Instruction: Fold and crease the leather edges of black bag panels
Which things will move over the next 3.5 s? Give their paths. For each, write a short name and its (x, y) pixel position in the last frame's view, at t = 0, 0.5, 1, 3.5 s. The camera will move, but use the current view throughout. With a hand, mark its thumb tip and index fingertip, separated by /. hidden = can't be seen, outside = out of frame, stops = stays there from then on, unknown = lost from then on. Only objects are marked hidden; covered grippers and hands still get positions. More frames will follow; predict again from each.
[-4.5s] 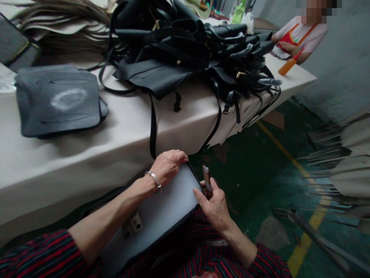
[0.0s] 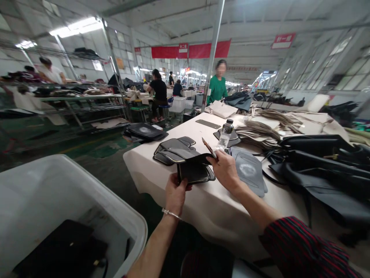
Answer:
wooden-handled knife wrapped with grey tape: (210, 149) (234, 130) (268, 123) (180, 167)
dark rounded panel with yellow edging: (191, 155) (202, 146) (233, 144) (203, 127)
bunch of dark yellow-edged panels: (195, 171) (203, 165) (204, 164) (191, 183)
left hand: (188, 175)/(183, 174) (197, 170)/(192, 168) (194, 175)/(190, 173) (174, 178)/(175, 170)
right hand: (208, 157)/(213, 163) (227, 139)/(229, 144) (256, 132)/(257, 136) (193, 164)/(191, 164)

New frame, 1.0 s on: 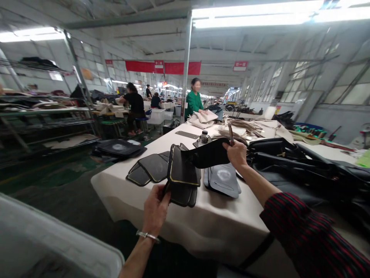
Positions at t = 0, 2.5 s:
wooden-handled knife wrapped with grey tape: (231, 134) (158, 183)
dark rounded panel with yellow edging: (208, 154) (179, 142)
bunch of dark yellow-edged panels: (184, 176) (171, 198)
left hand: (173, 189)/(170, 187) (152, 195)/(154, 187)
right hand: (224, 142)/(225, 145) (171, 178)/(170, 179)

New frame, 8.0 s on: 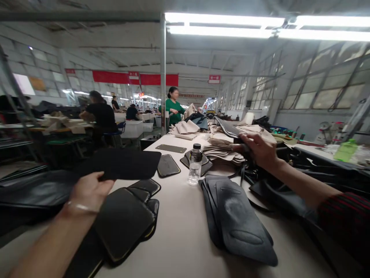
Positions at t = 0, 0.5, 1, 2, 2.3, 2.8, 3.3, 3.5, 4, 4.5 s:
wooden-handled knife wrapped with grey tape: (240, 148) (224, 159) (164, 182) outside hidden hidden hidden hidden hidden hidden
dark rounded panel with yellow edging: (119, 164) (149, 172) (150, 181) (181, 266) outside hidden hidden hidden hidden hidden
bunch of dark yellow-edged panels: (240, 131) (228, 149) stops
left hand: (113, 172)/(109, 170) (126, 168)/(124, 169) unknown
right hand: (244, 145)/(239, 135) (223, 163)/(223, 163) (174, 189)/(169, 183) outside unknown

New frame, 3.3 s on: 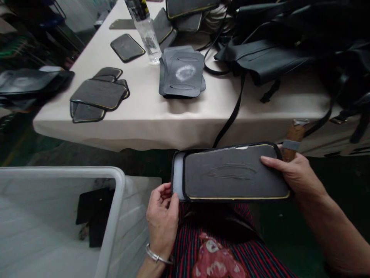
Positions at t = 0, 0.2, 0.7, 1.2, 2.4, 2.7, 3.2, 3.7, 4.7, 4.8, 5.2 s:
wooden-handled knife wrapped with grey tape: (293, 143) (292, 145) (254, 150) (187, 196) (190, 199) (188, 200) (184, 199) (276, 159) (284, 180) (284, 178) (288, 179)
black leather bag on a white form: (227, 176) (222, 174) (211, 172) (207, 168) (201, 162) (199, 162) (198, 160) (261, 179) (296, 188) (294, 187) (288, 185)
dark rounded panel with yellow edging: (236, 174) (230, 172) (217, 172) (219, 175) (215, 167) (212, 167) (214, 170) (214, 178) (219, 176) stops
left hand: (178, 191)/(170, 185) (177, 192)/(170, 187) (177, 187)/(171, 186) (175, 190)/(170, 190) (177, 190)/(177, 178) (174, 195)/(177, 180) (173, 177)/(175, 165) (190, 173)/(189, 165) (258, 173)/(255, 157) (257, 176)/(255, 158) (253, 197)/(267, 184)
right hand: (261, 157)/(266, 152) (254, 159)/(263, 153) (242, 162)/(257, 149) (197, 186)/(184, 178) (199, 183)/(185, 182) (198, 188)/(187, 184) (195, 193)/(185, 182) (261, 168)/(260, 162) (273, 179)/(268, 185) stops

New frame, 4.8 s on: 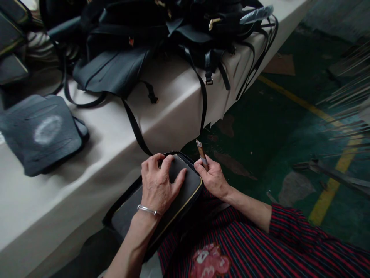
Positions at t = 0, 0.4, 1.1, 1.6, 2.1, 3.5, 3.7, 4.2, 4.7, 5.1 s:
wooden-handled knife wrapped with grey tape: (202, 156) (205, 154) (201, 154) (180, 138) (177, 140) (201, 164) (196, 153) (155, 181) (156, 170) (168, 173)
black leather bag on a white form: (154, 206) (153, 206) (152, 208) (150, 202) (147, 205) (149, 213) (158, 204) (153, 214) (150, 214) (154, 209)
dark rounded panel with yellow edging: (155, 203) (154, 204) (151, 206) (151, 200) (147, 203) (149, 211) (157, 202) (152, 212) (150, 211) (155, 206)
left hand: (184, 173)/(174, 159) (193, 192)/(194, 172) (187, 190)/(195, 177) (176, 183)/(175, 173) (182, 176)/(178, 161) (185, 180)/(191, 166) (163, 190)/(164, 175) (102, 218)/(109, 207) (120, 230)/(120, 206) (134, 216)/(133, 195)
right hand: (196, 164)/(199, 170) (197, 164)/(199, 169) (193, 166)/(196, 171) (174, 151)/(180, 154) (173, 149)/(177, 154) (193, 175)/(196, 177) (187, 170)/(192, 162) (156, 165)/(159, 165) (163, 160)/(157, 160) (169, 157)/(165, 161)

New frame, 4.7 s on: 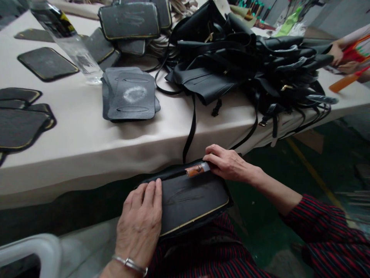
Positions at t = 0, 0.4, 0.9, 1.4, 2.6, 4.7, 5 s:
wooden-handled knife wrapped with grey tape: (198, 169) (209, 178) (211, 180) (212, 178) (216, 258) (217, 207) (255, 188)
black leather bag on a white form: (182, 205) (187, 202) (187, 201) (187, 198) (185, 204) (183, 205) (189, 210)
dark rounded panel with yellow edging: (182, 202) (188, 200) (188, 199) (188, 197) (185, 200) (183, 202) (189, 208)
left hand: (152, 203)/(160, 183) (168, 199)/(173, 179) (189, 188)/(194, 170) (199, 179)/(206, 165) (153, 259)/(162, 244) (205, 224)/(214, 212) (215, 212)/(212, 211)
right hand: (209, 165)/(203, 162) (217, 165)/(210, 166) (218, 166)/(210, 166) (217, 166)/(211, 167) (215, 231)/(208, 227) (230, 203)/(229, 204) (244, 194)/(243, 196)

